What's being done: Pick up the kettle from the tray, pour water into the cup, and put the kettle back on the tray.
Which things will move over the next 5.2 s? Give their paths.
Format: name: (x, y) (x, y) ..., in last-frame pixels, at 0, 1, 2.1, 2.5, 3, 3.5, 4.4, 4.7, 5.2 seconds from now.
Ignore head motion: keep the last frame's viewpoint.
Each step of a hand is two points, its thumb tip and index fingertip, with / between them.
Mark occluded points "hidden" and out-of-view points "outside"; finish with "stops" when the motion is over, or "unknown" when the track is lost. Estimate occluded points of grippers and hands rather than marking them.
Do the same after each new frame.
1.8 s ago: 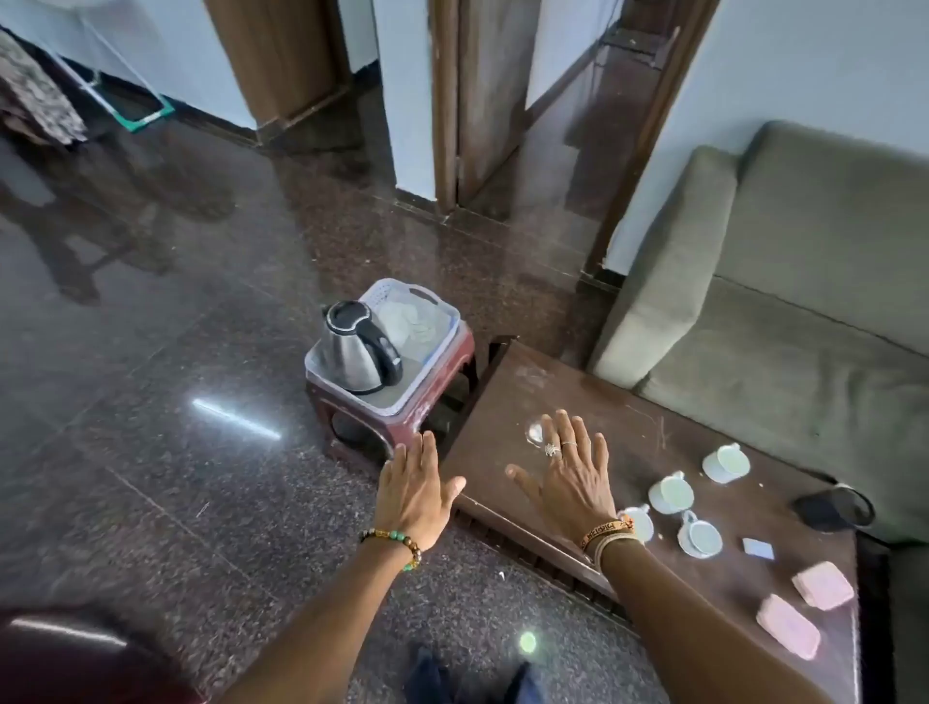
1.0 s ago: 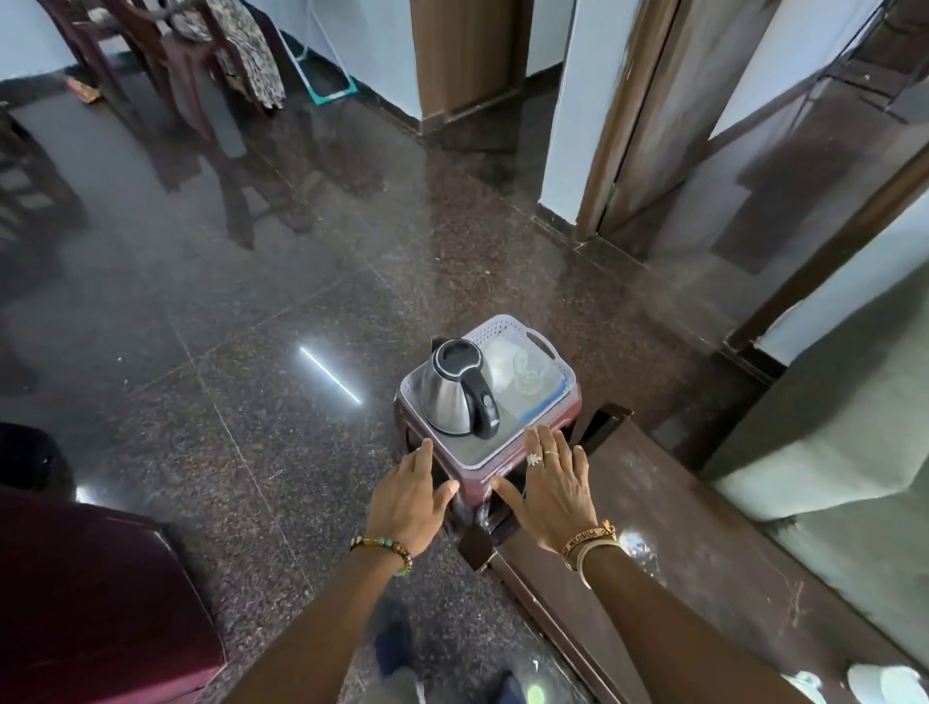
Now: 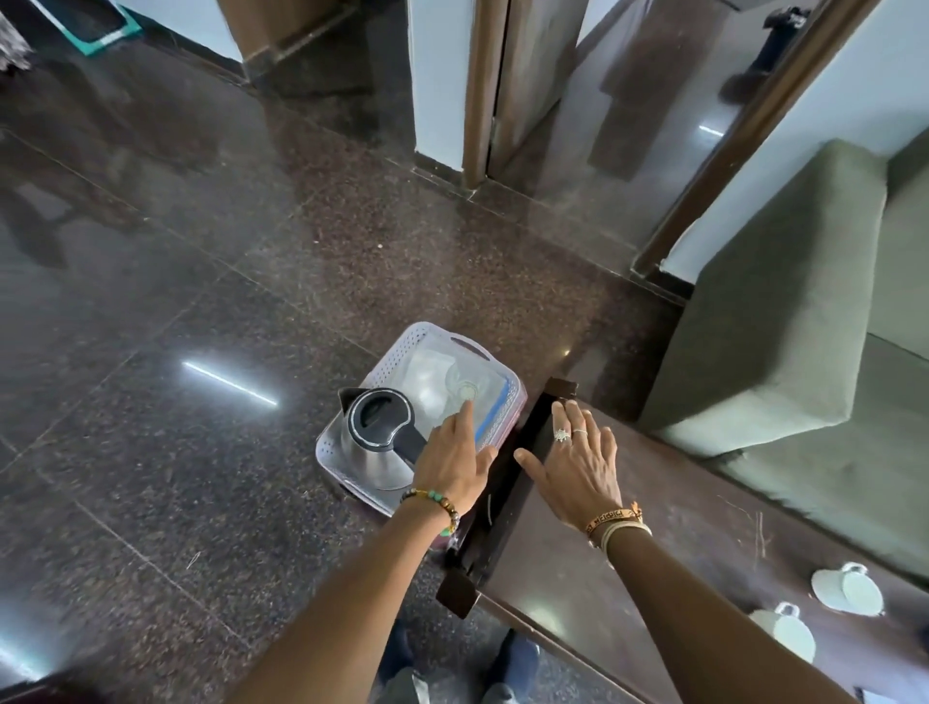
clear drinking glass: (466, 388) (466, 388) (480, 385) (530, 394) (644, 479) (814, 643) outside outside (854, 631)
left hand: (491, 443)/(467, 394) (485, 407)/(446, 371) (485, 393)/(467, 369) (534, 416)/(522, 375) (653, 533)/(641, 457) outside/(828, 624) outside outside (859, 643)/(860, 613)
right hand: (519, 445)/(561, 403) (494, 404)/(519, 364) (476, 403)/(490, 360) (526, 428)/(547, 378) (630, 541)/(664, 462) (776, 701)/(854, 632) outside outside (838, 652)/(871, 616)

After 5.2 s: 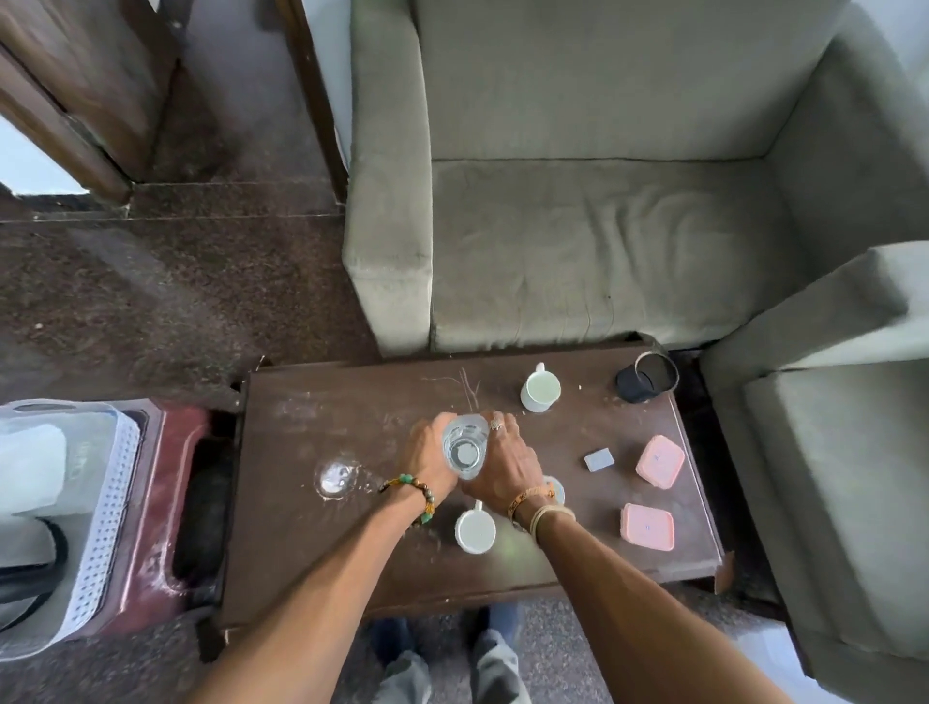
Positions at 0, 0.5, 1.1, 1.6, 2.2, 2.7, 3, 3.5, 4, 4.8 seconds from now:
clear drinking glass: (466, 446) (458, 396) stops
left hand: (466, 455)/(463, 427) (464, 399)/(457, 380) (457, 402)/(449, 380) (426, 420)/(408, 378) (337, 468)/(289, 408) outside outside outside outside outside
right hand: (450, 476)/(477, 423) (453, 414)/(467, 371) (454, 414)/(465, 375) (456, 433)/(478, 356) (366, 525)/(400, 372) outside outside outside outside outside

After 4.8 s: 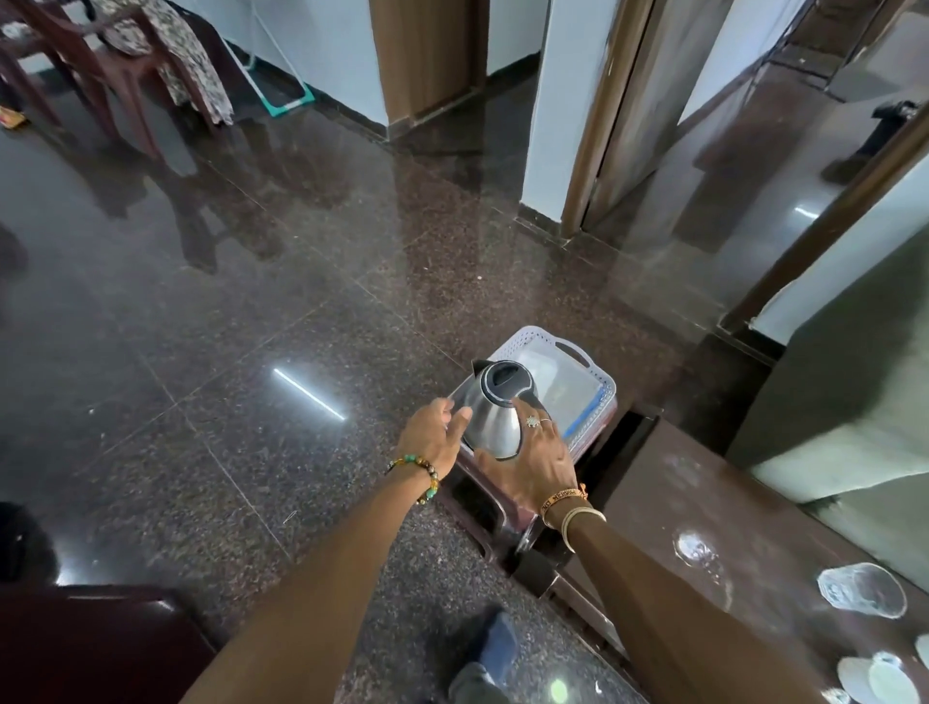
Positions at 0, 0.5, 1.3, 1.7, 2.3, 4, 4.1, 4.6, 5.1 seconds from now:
steel electric kettle with black handle: (498, 409) (498, 409) (500, 413) (521, 402) (691, 422) outside outside outside outside
left hand: (468, 405)/(450, 401) (470, 370)/(464, 383) (466, 361)/(480, 373) (495, 338)/(509, 352) (703, 323)/(720, 347) outside outside outside outside
right hand: (473, 445)/(514, 396) (518, 432)/(560, 400) (511, 423)/(524, 429) (532, 419)/(543, 428) (691, 466)/(708, 498) outside outside outside outside

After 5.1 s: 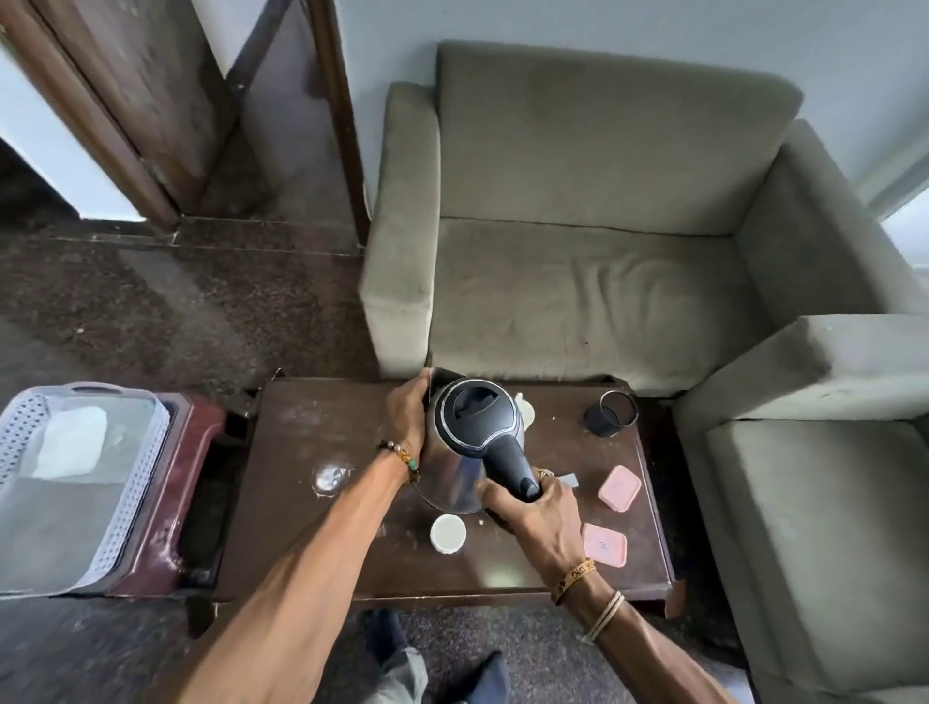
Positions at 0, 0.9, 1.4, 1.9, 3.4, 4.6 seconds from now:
steel electric kettle with black handle: (469, 441) (437, 458) (461, 452) (476, 444) (475, 448) (477, 454)
left hand: (429, 374)/(443, 381) (416, 395)/(434, 409) (435, 402)/(450, 412) (452, 404)/(455, 410) (457, 425)/(467, 436) (460, 434)/(467, 439)
right hand: (484, 483)/(513, 507) (445, 433)/(438, 497) (488, 453)/(478, 491) (497, 461)/(487, 464) (476, 391)/(475, 440) (474, 385)/(476, 437)

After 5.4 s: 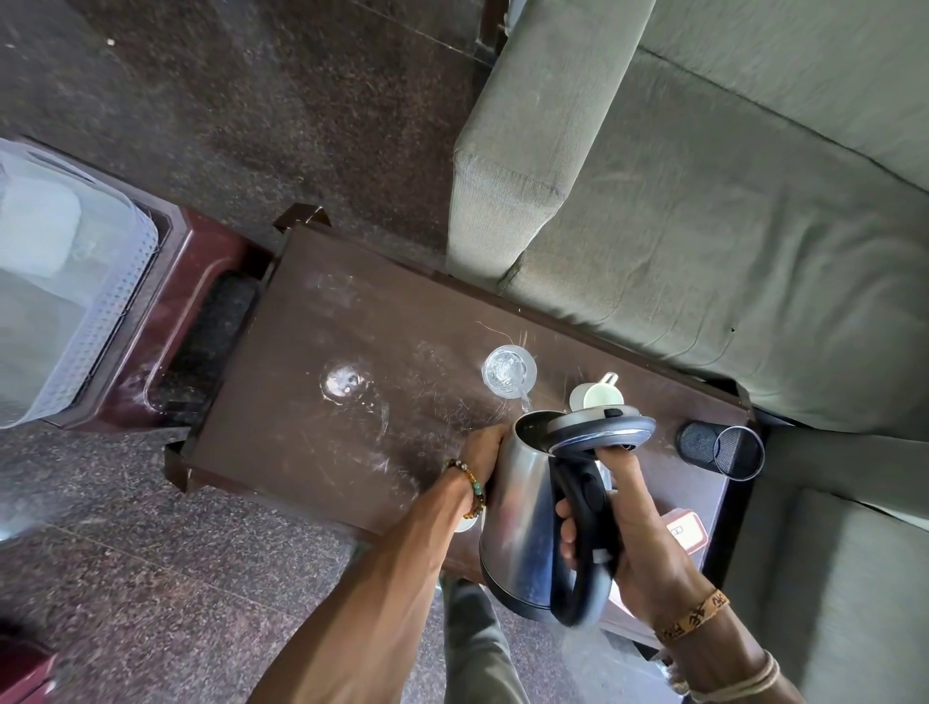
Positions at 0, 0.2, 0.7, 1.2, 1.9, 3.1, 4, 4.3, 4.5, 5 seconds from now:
steel electric kettle with black handle: (539, 511) (538, 512) (536, 514) (534, 517) (533, 515) (535, 493) (505, 525) (424, 594) (349, 638) outside
left hand: (524, 435)/(530, 439) (521, 435)/(528, 440) (519, 438)/(525, 445) (517, 443)/(522, 448) (513, 440)/(517, 443) (514, 415)/(522, 431) (500, 398)/(520, 398) (427, 412)/(457, 407) (355, 426)/(388, 408) (19, 603)/(113, 557)
right hand: (599, 442)/(554, 510) (597, 442)/(554, 515) (596, 438)/(554, 514) (597, 440)/(553, 510) (597, 432)/(548, 500) (610, 458)/(554, 528) (595, 589)/(488, 596) outside outside outside

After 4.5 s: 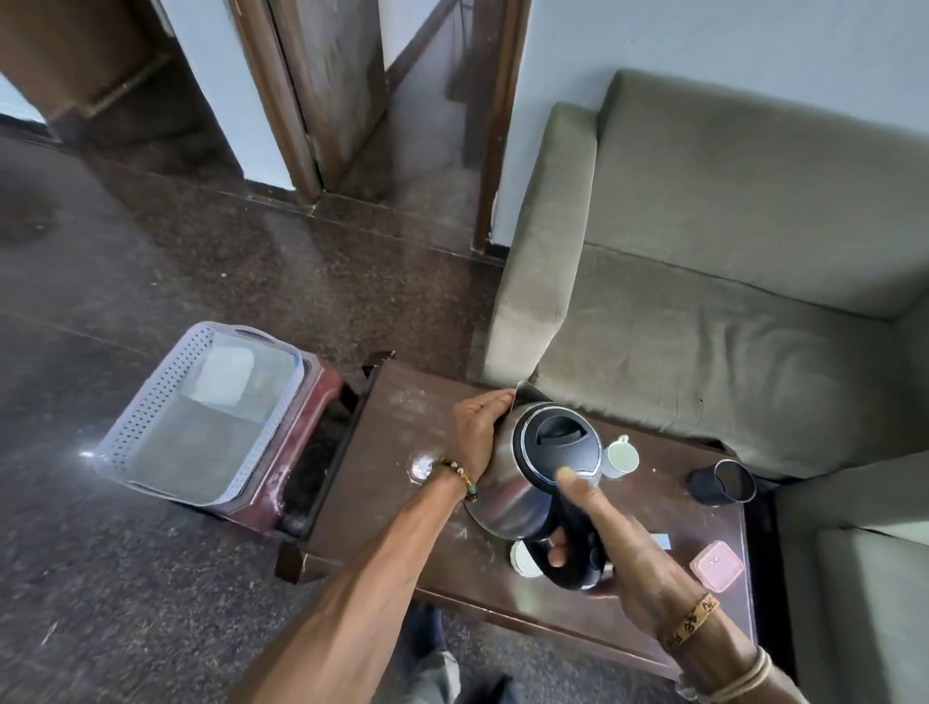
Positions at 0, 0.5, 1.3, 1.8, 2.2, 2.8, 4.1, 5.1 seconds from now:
steel electric kettle with black handle: (533, 470) (457, 541) (61, 648) outside outside (41, 386) (136, 424) (89, 434)
left hand: (503, 402)/(516, 394) (406, 450)/(418, 453) (32, 547)/(87, 535) outside outside (31, 358)/(51, 347) (105, 408)/(121, 399) (54, 378)/(80, 373)
right hand: (560, 479)/(558, 543) (490, 610)/(513, 616) outside/(151, 698) outside outside/(34, 487) (62, 419)/(93, 420) (159, 458)/(166, 452) (142, 439)/(216, 382)

